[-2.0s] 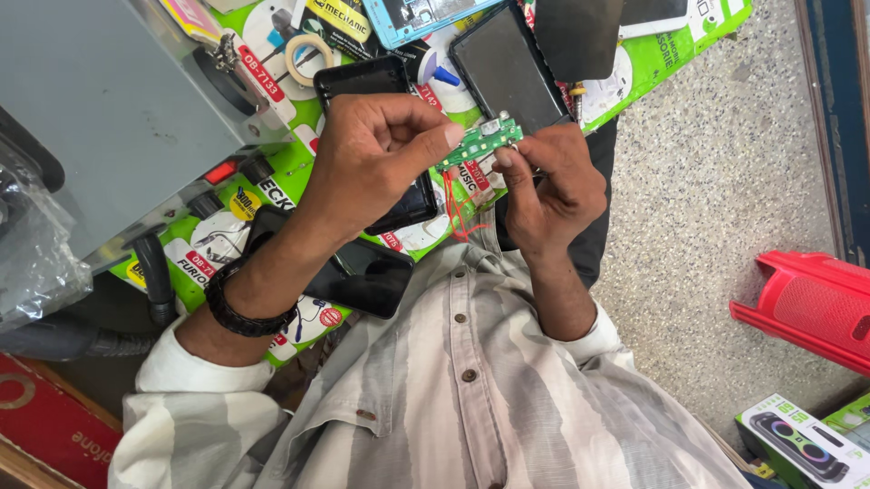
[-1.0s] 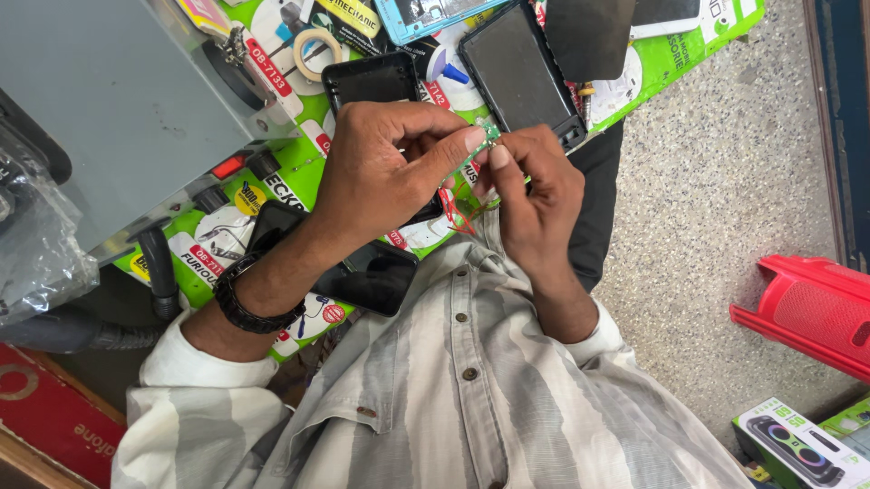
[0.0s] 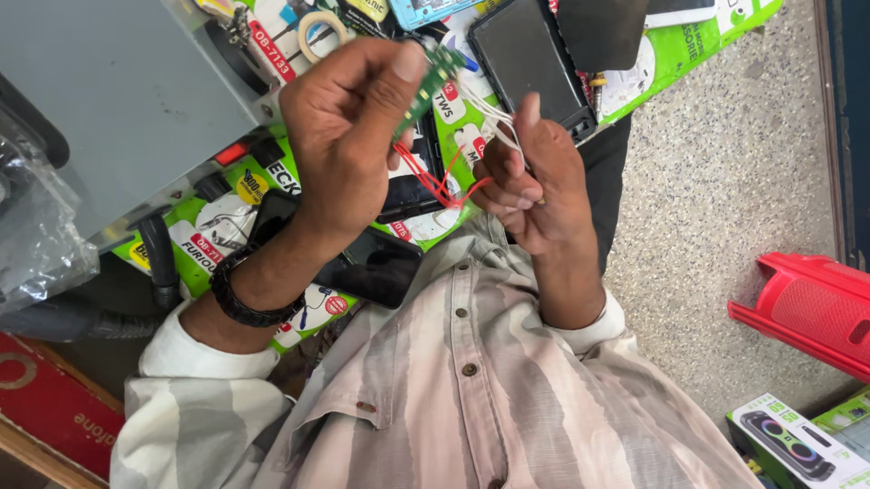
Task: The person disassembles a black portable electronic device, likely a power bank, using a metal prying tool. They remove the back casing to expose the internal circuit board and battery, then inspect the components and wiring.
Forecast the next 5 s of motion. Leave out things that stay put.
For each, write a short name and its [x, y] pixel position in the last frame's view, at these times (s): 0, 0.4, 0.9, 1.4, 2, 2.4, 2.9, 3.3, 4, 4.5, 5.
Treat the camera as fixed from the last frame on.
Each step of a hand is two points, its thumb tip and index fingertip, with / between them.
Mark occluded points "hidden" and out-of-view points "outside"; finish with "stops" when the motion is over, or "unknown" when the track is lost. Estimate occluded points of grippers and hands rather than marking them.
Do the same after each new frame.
green circuit board with red and white wires: [430, 84] [423, 82] [450, 106] [475, 137] [479, 140] [480, 139] [469, 138] [456, 145] [466, 151] [463, 146] [492, 156]
left hand: [407, 59]/[420, 87] [411, 62]/[420, 88] [449, 87]/[446, 90] [474, 120]/[469, 124] [476, 120]/[476, 131] [478, 119]/[473, 128] [475, 117]/[472, 130] [466, 112]/[470, 124] [476, 121]/[477, 128] [471, 120]/[466, 128] [479, 156]/[493, 90]
right hand: [541, 112]/[520, 170] [549, 107]/[541, 179] [589, 105]/[563, 150] [504, 146]/[523, 125] [501, 159]/[523, 139] [502, 161]/[524, 142] [497, 160]/[520, 144] [498, 159]/[519, 144] [497, 142]/[518, 125] [500, 149]/[501, 135] [526, 147]/[529, 131]

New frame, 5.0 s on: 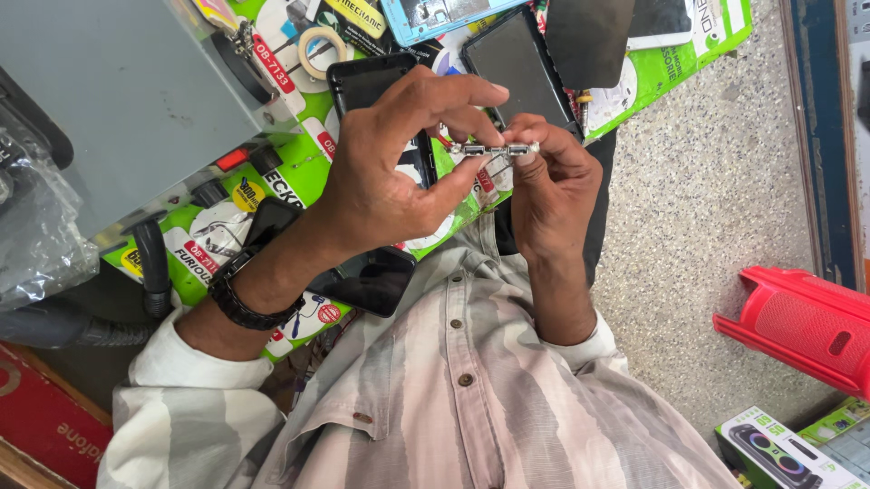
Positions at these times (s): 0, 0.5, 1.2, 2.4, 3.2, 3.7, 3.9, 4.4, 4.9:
green circuit board with red and white wires: [495, 148] [496, 143] [506, 144] [504, 152] [392, 187] outside stops
coiled yellow cable: hidden hidden hidden hidden hidden hidden outside outside [380, 447]
left hand: [477, 158]/[491, 93] [479, 150]/[489, 107] [485, 144]/[488, 117] [483, 168]/[493, 139] [395, 174]/[415, 137] [343, 336]/[346, 287] [377, 324]/[389, 316] [369, 355]/[352, 368] [342, 394]/[328, 403]
right hand: [520, 152]/[522, 136] [522, 148]/[532, 129] [528, 152]/[561, 138] [527, 160]/[547, 145] [482, 72]/[502, 37] [539, 147]/[546, 133] [536, 212]/[539, 208] [490, 223]/[485, 215] [484, 207]/[477, 197]

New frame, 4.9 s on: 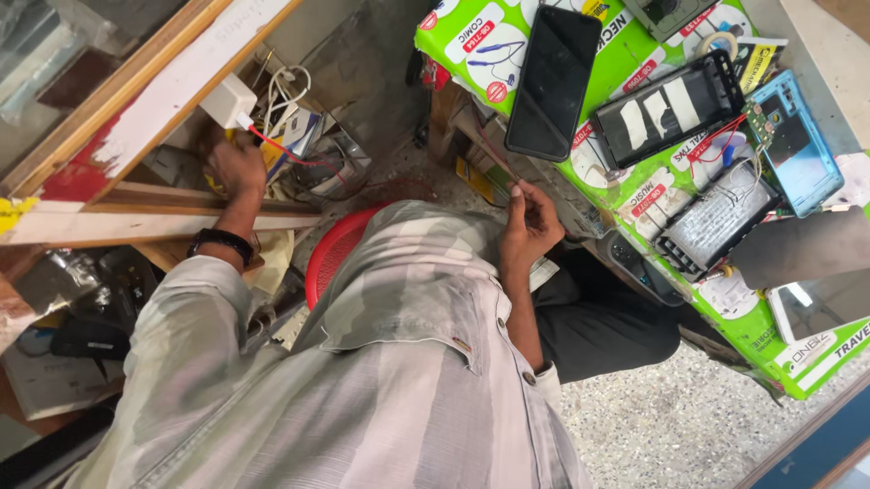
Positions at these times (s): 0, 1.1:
coiled yellow cable: [217, 160] [181, 117]
white charger with red lead: [228, 101] [246, 125]
left hand: [234, 127]/[213, 115] [231, 101]/[235, 134]

